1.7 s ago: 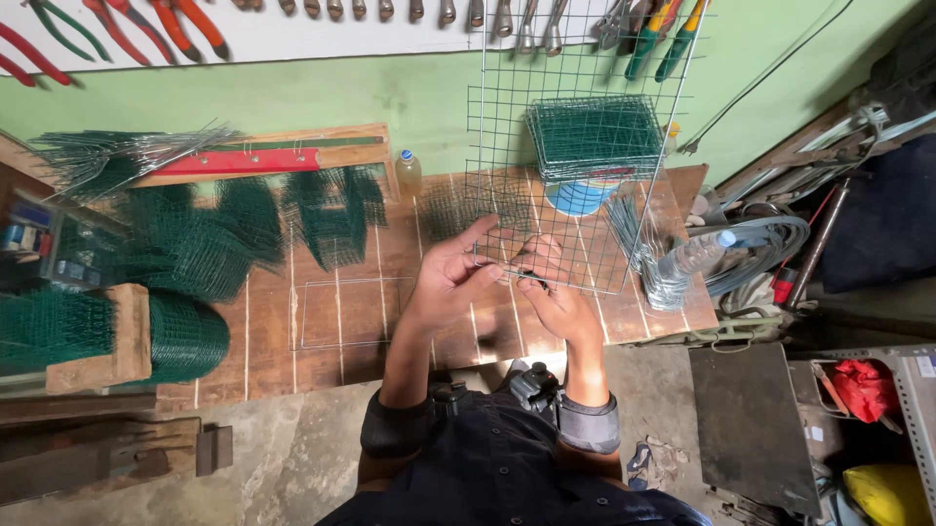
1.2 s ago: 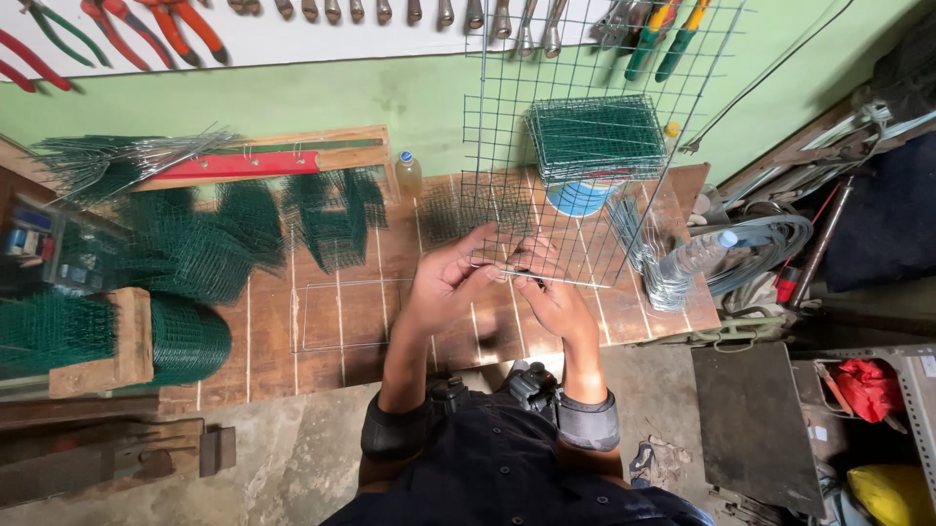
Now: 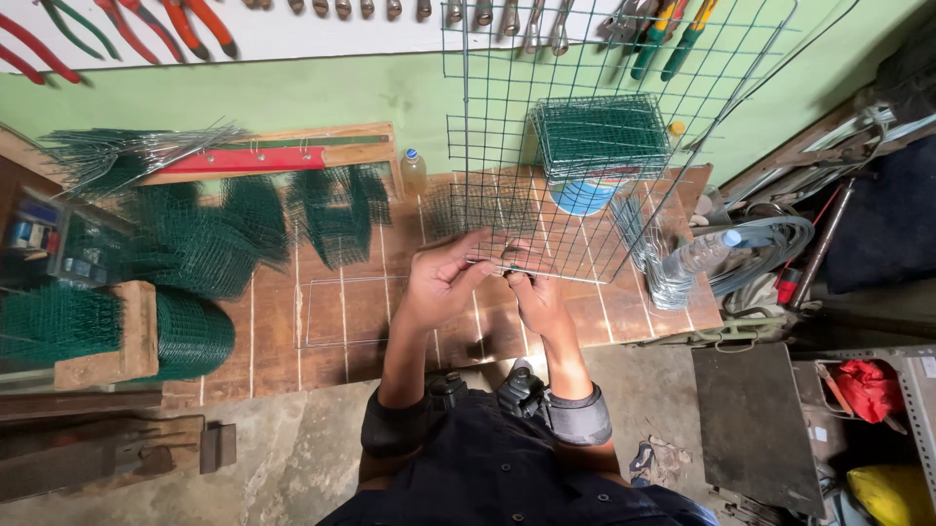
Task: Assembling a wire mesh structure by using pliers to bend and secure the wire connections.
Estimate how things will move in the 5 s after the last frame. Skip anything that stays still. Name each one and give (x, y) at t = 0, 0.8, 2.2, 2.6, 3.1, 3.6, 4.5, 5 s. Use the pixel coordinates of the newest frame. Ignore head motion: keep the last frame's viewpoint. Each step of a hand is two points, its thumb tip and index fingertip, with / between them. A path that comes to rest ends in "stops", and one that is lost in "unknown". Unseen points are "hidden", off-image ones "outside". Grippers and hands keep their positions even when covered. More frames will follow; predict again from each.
wire mesh panel with silver frame: (582, 117) (548, 104) (545, 152) (539, 188) (520, 190) (516, 182) (436, 153) (408, 150)
small red-handled pliers: (518, 273) (516, 260) (582, 266) (573, 261) (565, 251) (564, 247) (550, 258) (541, 273)
left hand: (487, 265)/(488, 229) (487, 252)/(483, 207) (457, 241)/(456, 185) (437, 247)/(432, 190) (417, 241)/(397, 182) (408, 224)/(393, 187) (373, 223)/(356, 195) (360, 225)/(337, 201)
right hand: (509, 273)/(497, 267) (493, 261)/(508, 253) (604, 230)/(591, 214) (617, 243)/(598, 203) (584, 227)/(585, 208) (575, 230)/(584, 211) (538, 257)/(543, 230) (530, 263)/(527, 266)

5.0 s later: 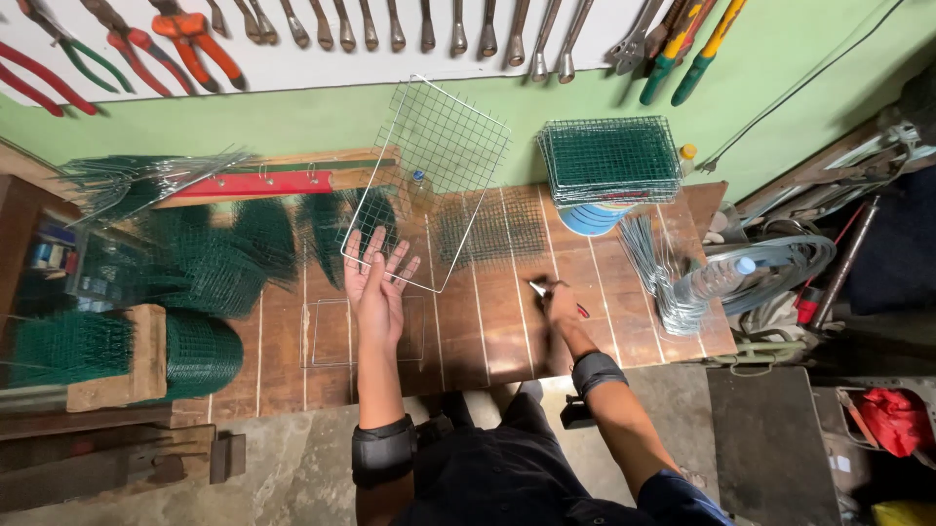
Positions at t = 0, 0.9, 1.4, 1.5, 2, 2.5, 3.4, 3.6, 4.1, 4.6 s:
wire mesh panel with silver frame: (427, 183) (470, 142) (518, 97) (537, 98) (578, 103) (551, 109) (559, 121) (549, 131) (544, 130) (533, 127)
left hand: (377, 255)/(356, 231) (437, 241)/(405, 210) (484, 226)/(419, 176) (494, 229)/(429, 178) (550, 236)/(537, 203) (577, 245)/(581, 214) (589, 252)/(561, 200) (579, 255)/(572, 219) (575, 264)/(565, 227) (577, 259)/(568, 230)
right hand: (544, 289)/(542, 292) (548, 226)/(541, 196) (583, 223)/(598, 193) (594, 227)/(605, 203) (623, 228)/(637, 212) (613, 250)/(614, 237) (592, 250)/(605, 241) (594, 254)/(607, 244) (592, 260)/(603, 252) (592, 259)/(611, 258)

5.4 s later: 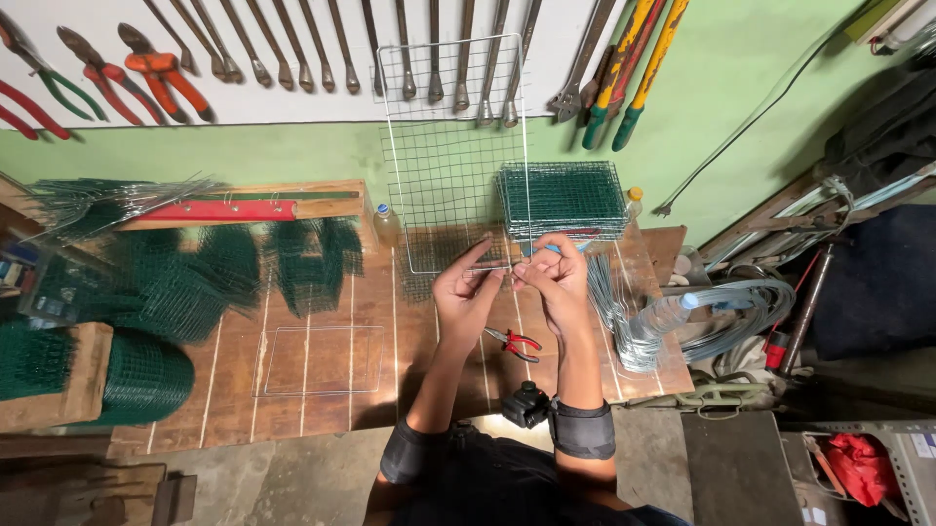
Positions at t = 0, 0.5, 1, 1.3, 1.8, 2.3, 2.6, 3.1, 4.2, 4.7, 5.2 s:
wire mesh panel with silver frame: (459, 155) (454, 157) (448, 154) (447, 157) (462, 157) (468, 158) (463, 158) (525, 138) (514, 153) (521, 146) (503, 149)
right hand: (519, 269)/(536, 248) (517, 270)/(518, 247) (517, 267)/(525, 238) (518, 265)/(534, 242) (514, 272)/(529, 245) (518, 271)/(536, 248) (514, 276)/(515, 246) (552, 260)/(557, 231) (511, 285)/(520, 271) (520, 276)/(529, 261) (515, 275)/(520, 260)

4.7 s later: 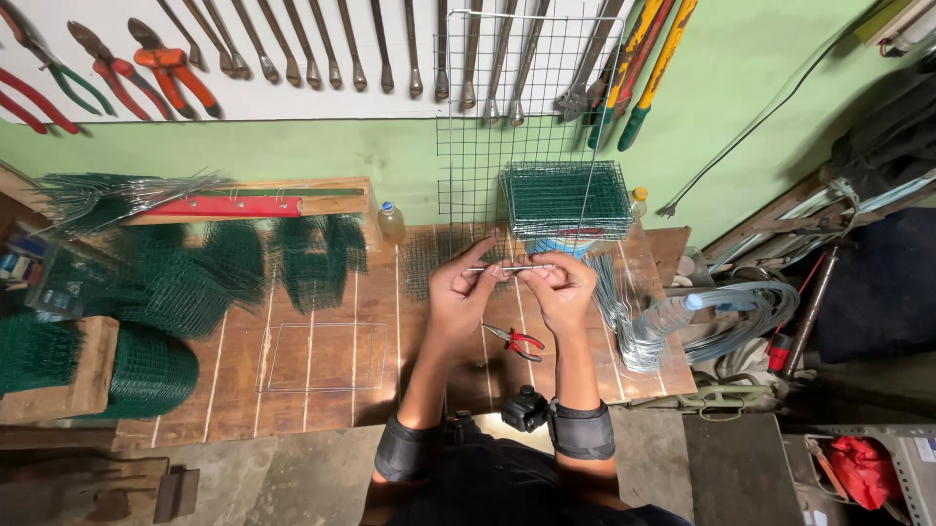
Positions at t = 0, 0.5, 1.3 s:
wire mesh panel with silver frame: (526, 143) (508, 147) (498, 149)

